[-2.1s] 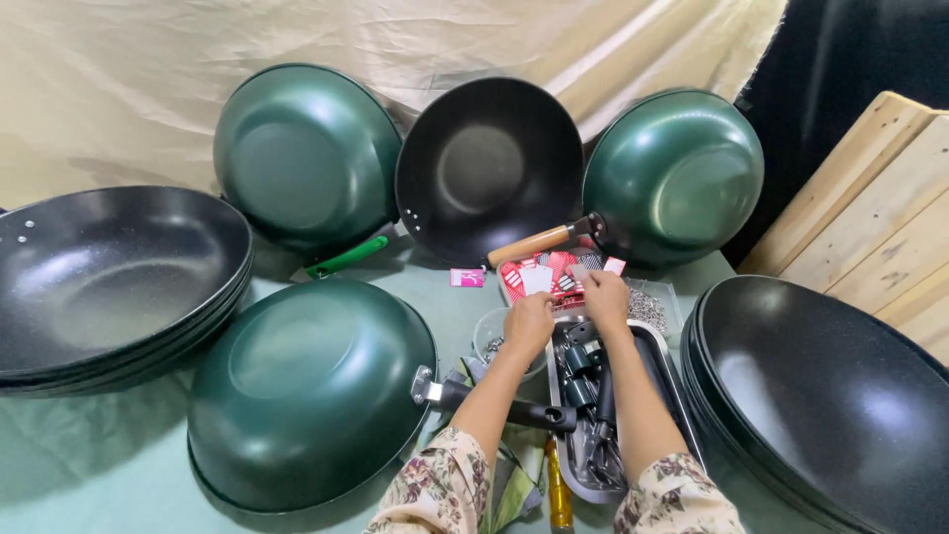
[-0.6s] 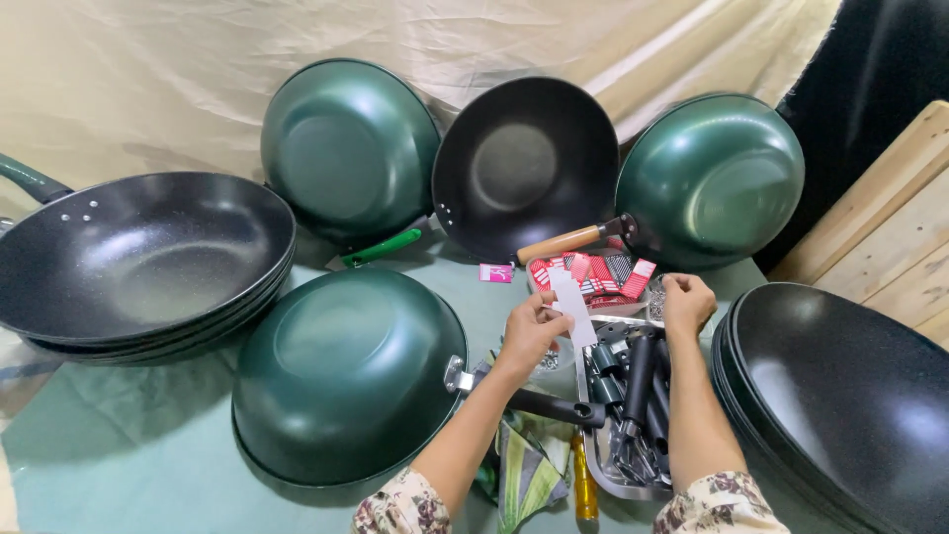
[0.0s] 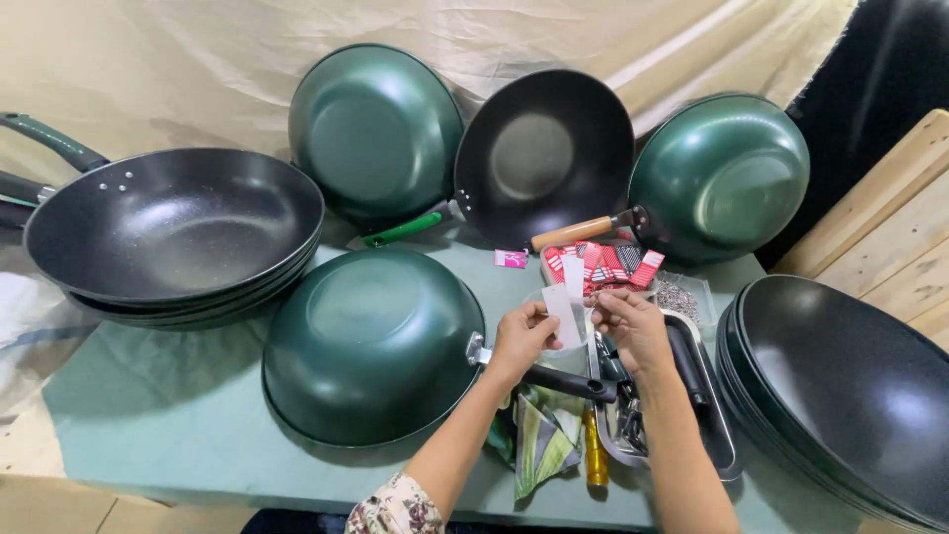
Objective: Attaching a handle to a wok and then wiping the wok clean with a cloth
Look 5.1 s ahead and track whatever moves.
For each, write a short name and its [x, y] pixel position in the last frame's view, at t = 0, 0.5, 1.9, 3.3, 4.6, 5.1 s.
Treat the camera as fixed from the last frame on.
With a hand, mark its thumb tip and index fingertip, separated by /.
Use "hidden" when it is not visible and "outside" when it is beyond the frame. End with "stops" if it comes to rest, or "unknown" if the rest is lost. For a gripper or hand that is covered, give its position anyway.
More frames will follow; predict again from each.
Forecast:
red and white hang tag: [562, 316] [542, 356] [528, 396] [526, 404] [526, 395] [525, 396]
small metal ball chain: [590, 301] [558, 337] hidden hidden hidden hidden
left hand: [554, 319]/[555, 313] [532, 361]/[533, 346] [523, 392]/[528, 384] [528, 396]/[531, 389] [518, 389]/[520, 379] [526, 400]/[524, 376]
right hand: [606, 295]/[602, 291] [589, 313]/[573, 314] [543, 377]/[541, 355] [543, 394]/[539, 370] [541, 382]/[543, 377] [528, 384]/[531, 378]

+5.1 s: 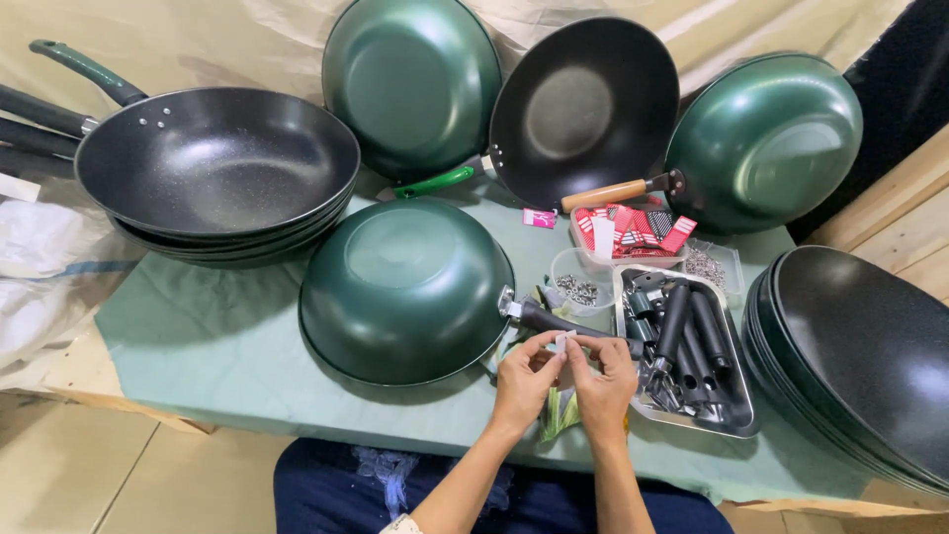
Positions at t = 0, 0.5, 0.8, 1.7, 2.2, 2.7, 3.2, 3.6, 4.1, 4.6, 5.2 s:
red and white hang tag: [564, 356] [568, 368] [569, 375] [571, 385] [581, 378] [598, 378] [596, 371] [606, 366] [610, 361] hidden hidden
small metal ball chain: hidden [570, 337] [573, 342] [598, 356] [618, 363] [620, 364] [618, 360] [622, 357] hidden hidden hidden
left hand: [563, 359]/[562, 337] [558, 353]/[568, 339] [564, 348]/[571, 344] [571, 348]/[566, 344] [589, 370]/[585, 368] [605, 381]/[596, 379] [591, 349]/[599, 354] [596, 361]/[591, 360] [605, 348]/[600, 348] [606, 350]/[607, 335] [605, 341]/[602, 340]
right hand: [569, 344]/[572, 338] [573, 351]/[574, 342] [577, 353]/[576, 343] [623, 375]/[621, 370] [661, 365]/[660, 353] [661, 357]/[681, 344] [633, 357]/[653, 338] [635, 362]/[655, 343] [620, 364]/[644, 340] [623, 366]/[643, 336] [612, 362]/[631, 336]

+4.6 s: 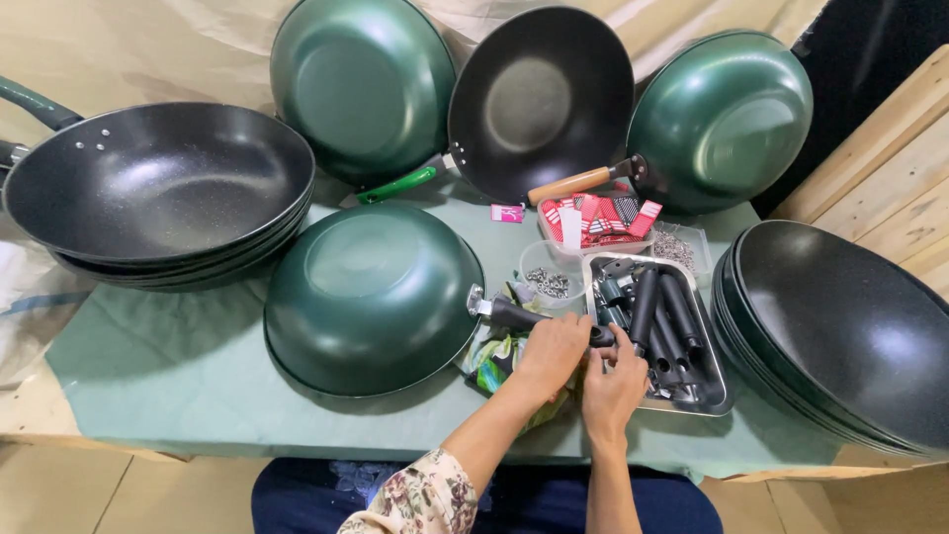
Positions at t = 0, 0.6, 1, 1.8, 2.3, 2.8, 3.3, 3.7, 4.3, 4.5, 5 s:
left hand: [577, 343]/[577, 327] [576, 334]/[572, 333] [571, 328]/[571, 333] [577, 316]/[577, 319] [577, 319]/[578, 317] [589, 336]/[595, 316] [600, 325]/[595, 328] [584, 318]/[588, 319] [583, 324]/[587, 322] [581, 325]/[588, 325] [579, 328]/[593, 308]
right hand: [593, 357]/[611, 326] [584, 354]/[601, 327] [594, 353]/[619, 328] [603, 335]/[635, 319] [601, 347]/[618, 321] [605, 348]/[612, 330] [604, 341]/[620, 323] [604, 335]/[610, 322] [589, 333]/[591, 318] [589, 331]/[590, 322] [591, 333]/[593, 329]

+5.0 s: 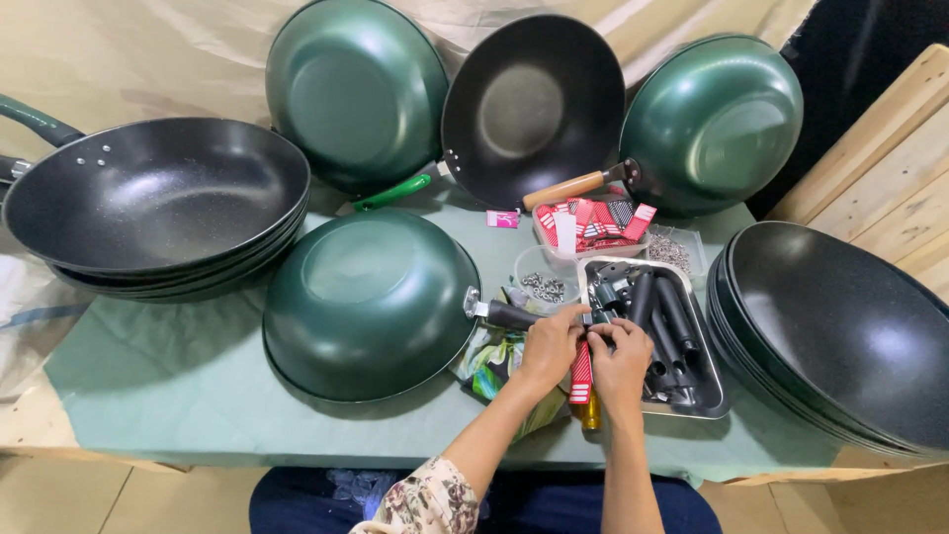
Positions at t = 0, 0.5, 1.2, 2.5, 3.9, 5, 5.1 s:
left hand: [577, 332]/[591, 313] [577, 330]/[594, 312] [584, 337]/[574, 284] [580, 333]/[562, 282] [578, 331]/[575, 277] [579, 324]/[580, 271] [579, 322]/[581, 269]

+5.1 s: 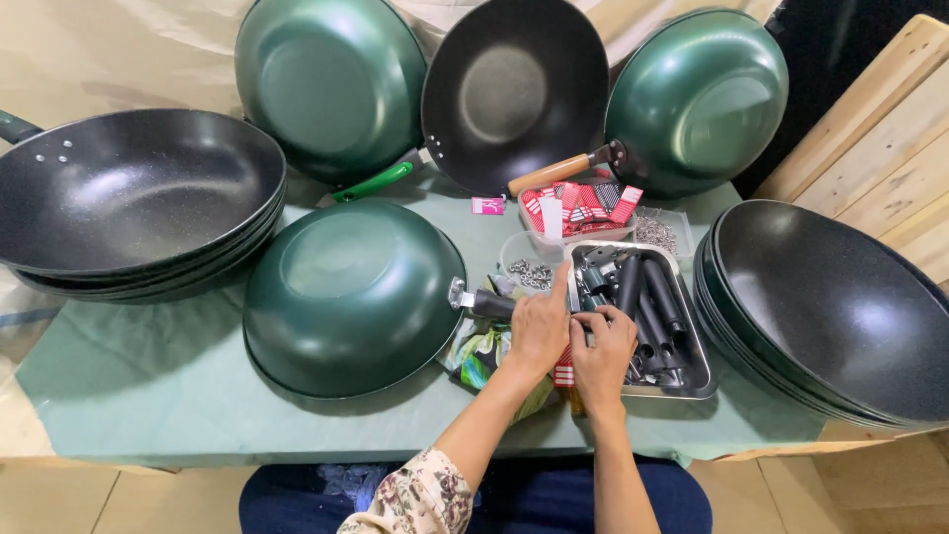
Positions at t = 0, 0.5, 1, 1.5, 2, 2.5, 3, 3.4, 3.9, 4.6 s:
green wok with black handle: [354, 300] [354, 299] [352, 302] [352, 302] [354, 309] [354, 309] [364, 314] [418, 309] [386, 282] [384, 298]
red and white hang tag: [564, 366] [564, 369] [563, 369] [564, 361] [564, 361] [564, 361] [569, 362] [687, 248] [539, 35] [436, 0]
small metal ball chain: hidden hidden hidden [570, 321] [570, 328] [571, 335] [607, 329] [716, 180] outside hidden
left hand: [566, 312]/[566, 258] [569, 315]/[582, 267] [566, 322]/[567, 271] [543, 314]/[547, 279] [465, 359]/[469, 337] [372, 408]/[373, 386] [370, 421]/[306, 371] [376, 406]/[332, 362] [403, 402]/[350, 363] [405, 129]/[393, 123]
right hand: [571, 321]/[575, 320] [573, 319]/[576, 318] [571, 324]/[573, 320] [579, 322]/[578, 318] [532, 358]/[531, 342] [455, 362]/[459, 345] [463, 357]/[457, 341] [526, 307]/[521, 276] [444, 205]/[440, 174] [390, 242]/[387, 190]

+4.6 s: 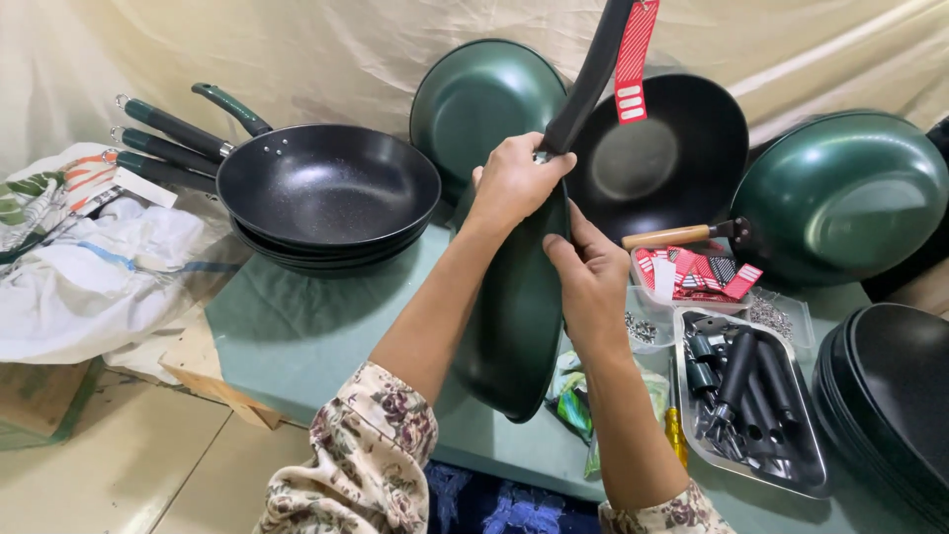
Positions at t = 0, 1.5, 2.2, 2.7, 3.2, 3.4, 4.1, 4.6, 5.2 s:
green wok with black handle: [516, 297] [534, 270] [533, 281] [543, 280] [539, 292] [540, 287] [539, 294] [548, 290] [538, 284]
red and white hang tag: [633, 62] [514, 84] [536, 45] [555, 11] [542, 52] [536, 72] [547, 76] [516, 127] [523, 101]
small metal ball chain: hidden [493, 16] [545, 24] [586, 13] [564, 46] [555, 39] [563, 45] [548, 60] [538, 51]
green patterned cloth: [590, 403] [704, 308] [547, 81] [574, 66] [572, 71] [564, 92] [580, 101] [588, 173] [537, 249]
left hand: [575, 158]/[559, 153] [536, 169]/[541, 158] [547, 183]/[554, 166] [554, 185]/[570, 159] [547, 200]/[532, 147] [544, 190]/[534, 137] [550, 196]/[554, 144] [568, 195]/[560, 163] [550, 188]/[545, 166]
right hand: [556, 241]/[561, 200] [699, 344]/[716, 326] [548, 125]/[580, 43] [579, 69]/[622, 6] [558, 100]/[598, 42] [556, 133]/[581, 85] [573, 143]/[597, 97] [535, 275]/[537, 248] [493, 296]/[485, 278]

